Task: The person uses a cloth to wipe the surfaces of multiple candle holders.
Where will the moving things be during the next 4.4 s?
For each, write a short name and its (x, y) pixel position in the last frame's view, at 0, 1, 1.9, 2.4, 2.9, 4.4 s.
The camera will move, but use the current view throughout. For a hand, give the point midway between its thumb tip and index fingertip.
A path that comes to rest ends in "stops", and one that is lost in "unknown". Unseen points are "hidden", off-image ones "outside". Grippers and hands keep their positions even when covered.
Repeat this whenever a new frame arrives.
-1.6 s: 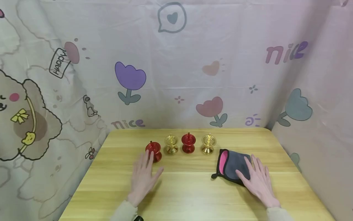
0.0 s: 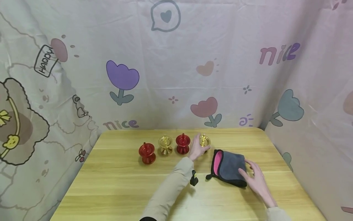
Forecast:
gold candle holder: (204, 143) (190, 161) (179, 171) (173, 172) (179, 171) (182, 172)
gray and pink cloth: (228, 168) (230, 168) (227, 166) (218, 166) (207, 178) (196, 179)
left hand: (203, 141) (191, 160) (176, 168) (168, 168) (174, 165) (183, 167)
right hand: (240, 165) (243, 163) (234, 157) (227, 159) (211, 169) (192, 168)

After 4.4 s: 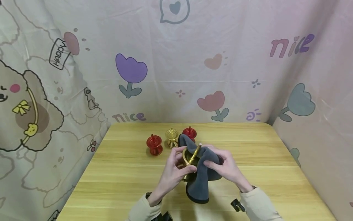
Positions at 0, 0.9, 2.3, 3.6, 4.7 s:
gold candle holder: (189, 163) (192, 164) (196, 168) stops
gray and pink cloth: (202, 170) (206, 173) (212, 173) (207, 173) (206, 167)
left hand: (189, 158) (195, 161) (196, 172) (189, 167) (192, 167)
right hand: (199, 159) (198, 160) (205, 162) (203, 166) (204, 163)

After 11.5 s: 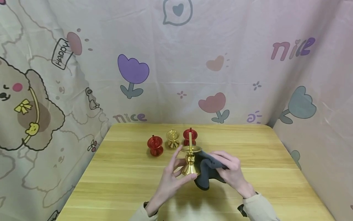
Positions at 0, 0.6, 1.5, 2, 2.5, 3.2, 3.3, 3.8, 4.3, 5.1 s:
gold candle holder: (191, 160) (194, 162) (196, 161) (195, 159) (195, 160) (194, 160) (194, 160) (196, 162) stops
gray and pink cloth: (207, 169) (206, 173) (208, 172) (207, 171) (207, 171) (206, 172) (206, 172) (209, 173) stops
right hand: (208, 160) (200, 162) (205, 163) (202, 159) (202, 161) stops

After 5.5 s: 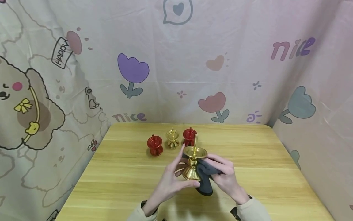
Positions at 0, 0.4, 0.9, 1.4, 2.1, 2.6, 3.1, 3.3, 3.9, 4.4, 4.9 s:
gold candle holder: (193, 162) (195, 160) (191, 155) (192, 156) (190, 155) (190, 153) (192, 153) (193, 154) (194, 158) (195, 164) (193, 163)
gray and pink cloth: (205, 174) (209, 173) (204, 172) (206, 175) (202, 174) (199, 172) (200, 178) (203, 171) (204, 161) (205, 166) (203, 166)
left hand: (188, 163) (187, 161) (184, 157) (184, 158) (183, 158) (182, 157) (183, 157) (185, 158) (184, 154) (187, 160) (188, 158)
right hand: (202, 163) (202, 162) (199, 166) (199, 166) (197, 168) (198, 169) (199, 167) (201, 164) (206, 163) (203, 165) (203, 165)

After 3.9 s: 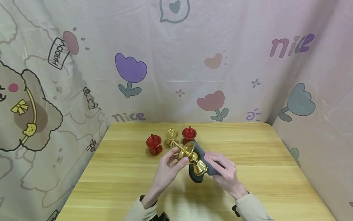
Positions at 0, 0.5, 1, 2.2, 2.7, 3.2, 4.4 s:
gold candle holder: (192, 157) (193, 163) (191, 162) (193, 165) (192, 169) (193, 163) (192, 170)
gray and pink cloth: (202, 161) (204, 166) (202, 165) (204, 170) (203, 168) (203, 166) (205, 178)
left hand: (182, 154) (185, 160) (186, 158) (185, 160) (185, 166) (186, 160) (186, 167)
right hand: (204, 162) (201, 164) (201, 164) (202, 165) (200, 167) (203, 163) (201, 169)

